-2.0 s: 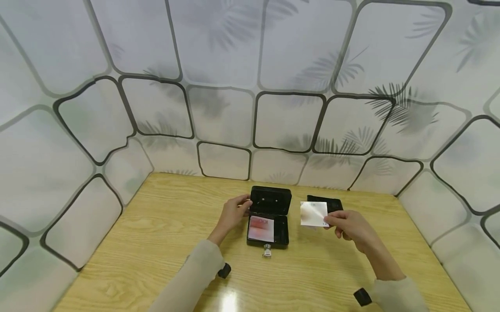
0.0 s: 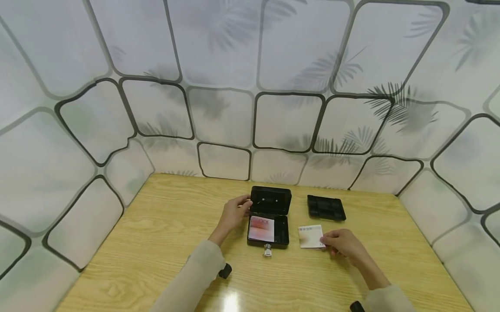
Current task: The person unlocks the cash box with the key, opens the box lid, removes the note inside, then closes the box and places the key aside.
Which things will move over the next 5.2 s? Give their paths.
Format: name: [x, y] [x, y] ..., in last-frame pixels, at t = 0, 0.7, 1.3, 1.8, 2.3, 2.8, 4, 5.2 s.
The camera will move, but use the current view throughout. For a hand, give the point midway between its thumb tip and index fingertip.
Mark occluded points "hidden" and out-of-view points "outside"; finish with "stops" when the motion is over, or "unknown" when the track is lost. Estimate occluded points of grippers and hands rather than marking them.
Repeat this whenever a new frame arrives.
right hand: [320, 240] [320, 243] [322, 243] [322, 232] [311, 225] [294, 222] [273, 229] [270, 227]

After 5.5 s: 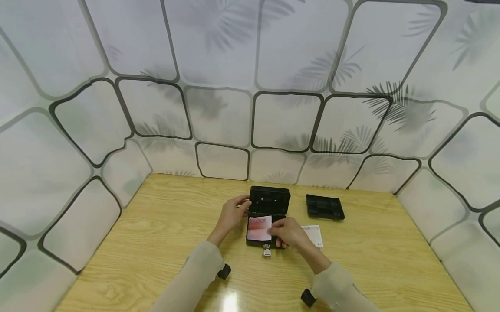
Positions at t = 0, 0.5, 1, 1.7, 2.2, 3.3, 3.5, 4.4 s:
pink folded banknote: [259, 229] [260, 227] [262, 223] [272, 214] [285, 213] [331, 216] [341, 217] [364, 234]
right hand: [268, 229] [268, 231] [270, 227] [280, 219] [294, 217] [341, 224] [350, 226] [373, 240]

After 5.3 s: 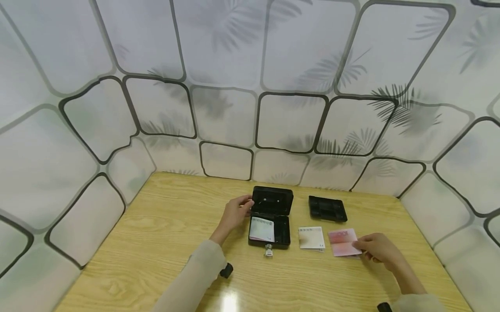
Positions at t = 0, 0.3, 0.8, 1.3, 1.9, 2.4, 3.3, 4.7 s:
right hand: [353, 246] [351, 248] [349, 248] [351, 248] [351, 234] [328, 224] [279, 224] [271, 224]

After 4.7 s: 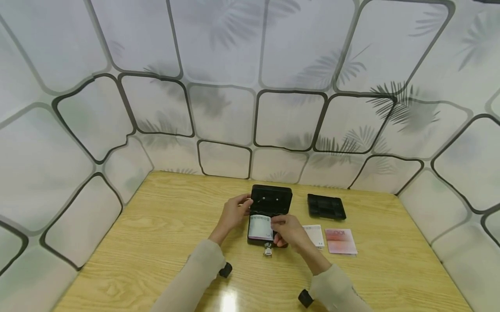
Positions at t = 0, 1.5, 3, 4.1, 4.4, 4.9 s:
pale green folded banknote: [261, 227] [261, 225] [275, 213] [309, 216] [322, 216] [345, 219]
right hand: [270, 223] [269, 232] [283, 220] [317, 222] [330, 224] [351, 225]

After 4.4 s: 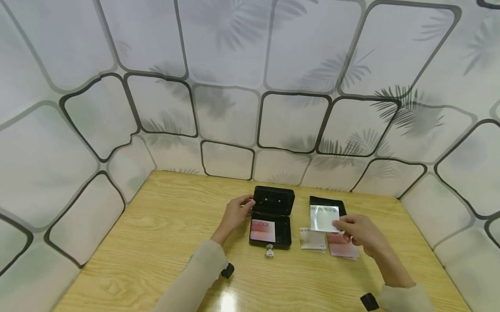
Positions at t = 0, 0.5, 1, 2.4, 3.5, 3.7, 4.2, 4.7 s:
pale green folded banknote: [324, 218] [347, 221] [374, 227] [375, 245] stops
right hand: [332, 226] [354, 227] [382, 233] [382, 251] [386, 243] [381, 239] [358, 227] [332, 223]

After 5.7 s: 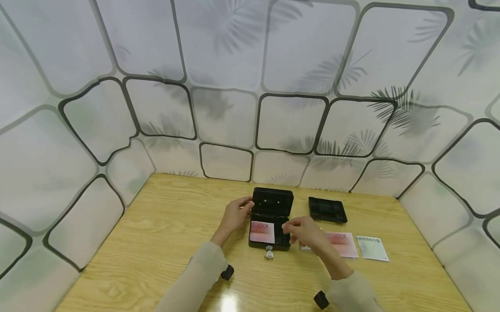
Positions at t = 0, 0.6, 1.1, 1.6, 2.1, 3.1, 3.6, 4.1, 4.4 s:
pink folded banknote: [263, 232] [263, 232] [262, 232] [262, 230] [262, 230] [262, 228] [265, 225] [266, 222] [270, 219]
right hand: [284, 227] [274, 230] [270, 235] [273, 227] [268, 232] [271, 234] [275, 231] [275, 228] [281, 226]

